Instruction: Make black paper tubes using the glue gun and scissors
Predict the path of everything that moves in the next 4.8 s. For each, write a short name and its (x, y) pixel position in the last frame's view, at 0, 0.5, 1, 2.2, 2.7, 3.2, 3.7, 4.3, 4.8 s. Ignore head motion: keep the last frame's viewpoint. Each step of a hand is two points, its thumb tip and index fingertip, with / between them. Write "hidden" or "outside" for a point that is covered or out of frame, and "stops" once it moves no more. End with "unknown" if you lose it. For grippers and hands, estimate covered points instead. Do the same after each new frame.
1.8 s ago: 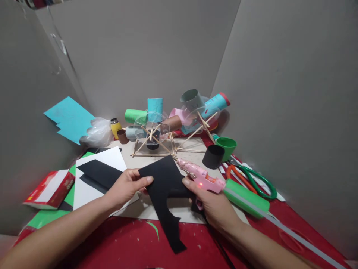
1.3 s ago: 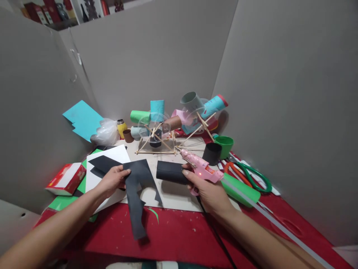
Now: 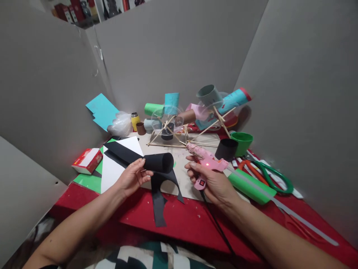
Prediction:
black paper tube: (158, 163) (169, 173) (160, 156) (167, 162) (168, 168) (163, 158) (171, 166) (178, 171) (178, 168)
left hand: (147, 161)/(145, 163) (155, 163)/(156, 168) (155, 158)/(156, 157) (167, 169)/(166, 172) (167, 171)/(172, 172) (164, 165)/(162, 169) (162, 154)/(159, 161) (168, 168)/(176, 176) (171, 168)/(181, 168)
right hand: (190, 162)/(189, 159) (188, 162)/(189, 169) (189, 159)/(191, 169) unknown

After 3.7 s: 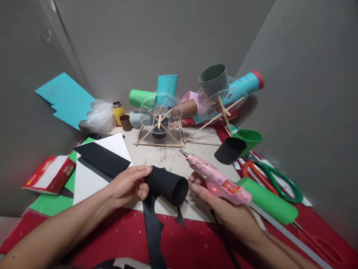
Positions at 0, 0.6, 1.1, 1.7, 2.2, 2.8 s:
pink glue gun: (218, 182) (219, 180) (222, 181) (207, 193) (203, 197) (201, 199)
black paper tube: (167, 185) (179, 196) (179, 193) (149, 173) (145, 174) (145, 176)
left hand: (154, 169)/(151, 177) (166, 196)/(176, 201) (170, 196)/(181, 189) (141, 169)/(149, 175) (140, 172)/(143, 181) (141, 175)/(147, 177)
right hand: (191, 182)/(192, 180) (194, 181)/(195, 182) (196, 182)/(199, 185) (190, 189)/(180, 180) (184, 196)/(196, 210) (183, 200)/(197, 213)

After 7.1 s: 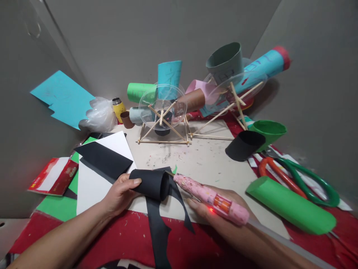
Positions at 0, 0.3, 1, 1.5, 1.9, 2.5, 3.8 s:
black paper tube: (149, 184) (149, 183) (149, 178) (150, 175) stops
left hand: (141, 181)/(148, 182) (140, 179)/(146, 178) (134, 168)/(148, 169) (142, 179)/(149, 173) stops

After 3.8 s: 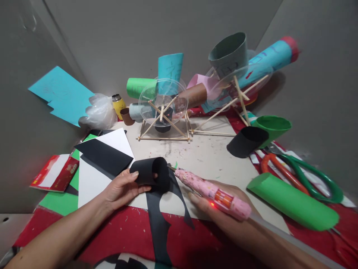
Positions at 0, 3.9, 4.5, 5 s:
pink glue gun: (213, 194) hidden (211, 202) (211, 206)
left hand: (139, 174)/(148, 168) (136, 171)/(143, 167) (136, 170)/(142, 167) (135, 170)/(140, 168)

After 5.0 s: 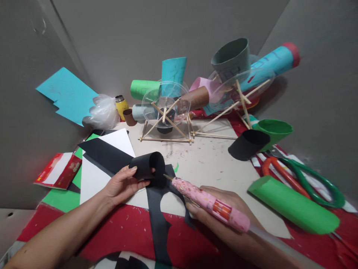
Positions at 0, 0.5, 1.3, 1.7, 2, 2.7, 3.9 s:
pink glue gun: (211, 205) (211, 207) (209, 206) (212, 202) (212, 204) (212, 206) (219, 193)
black paper tube: (147, 167) (147, 167) (148, 168) (148, 168) (148, 168) (148, 168) (150, 174)
left hand: (137, 170)/(142, 167) (138, 170)/(143, 166) (138, 170)/(143, 167) (138, 170)/(144, 167) (138, 170)/(145, 166) (137, 170)/(144, 166) (142, 175)/(150, 173)
right hand: (188, 202)/(197, 217) (188, 204)/(190, 214) (187, 206)/(191, 215) (187, 199)/(197, 215) unknown

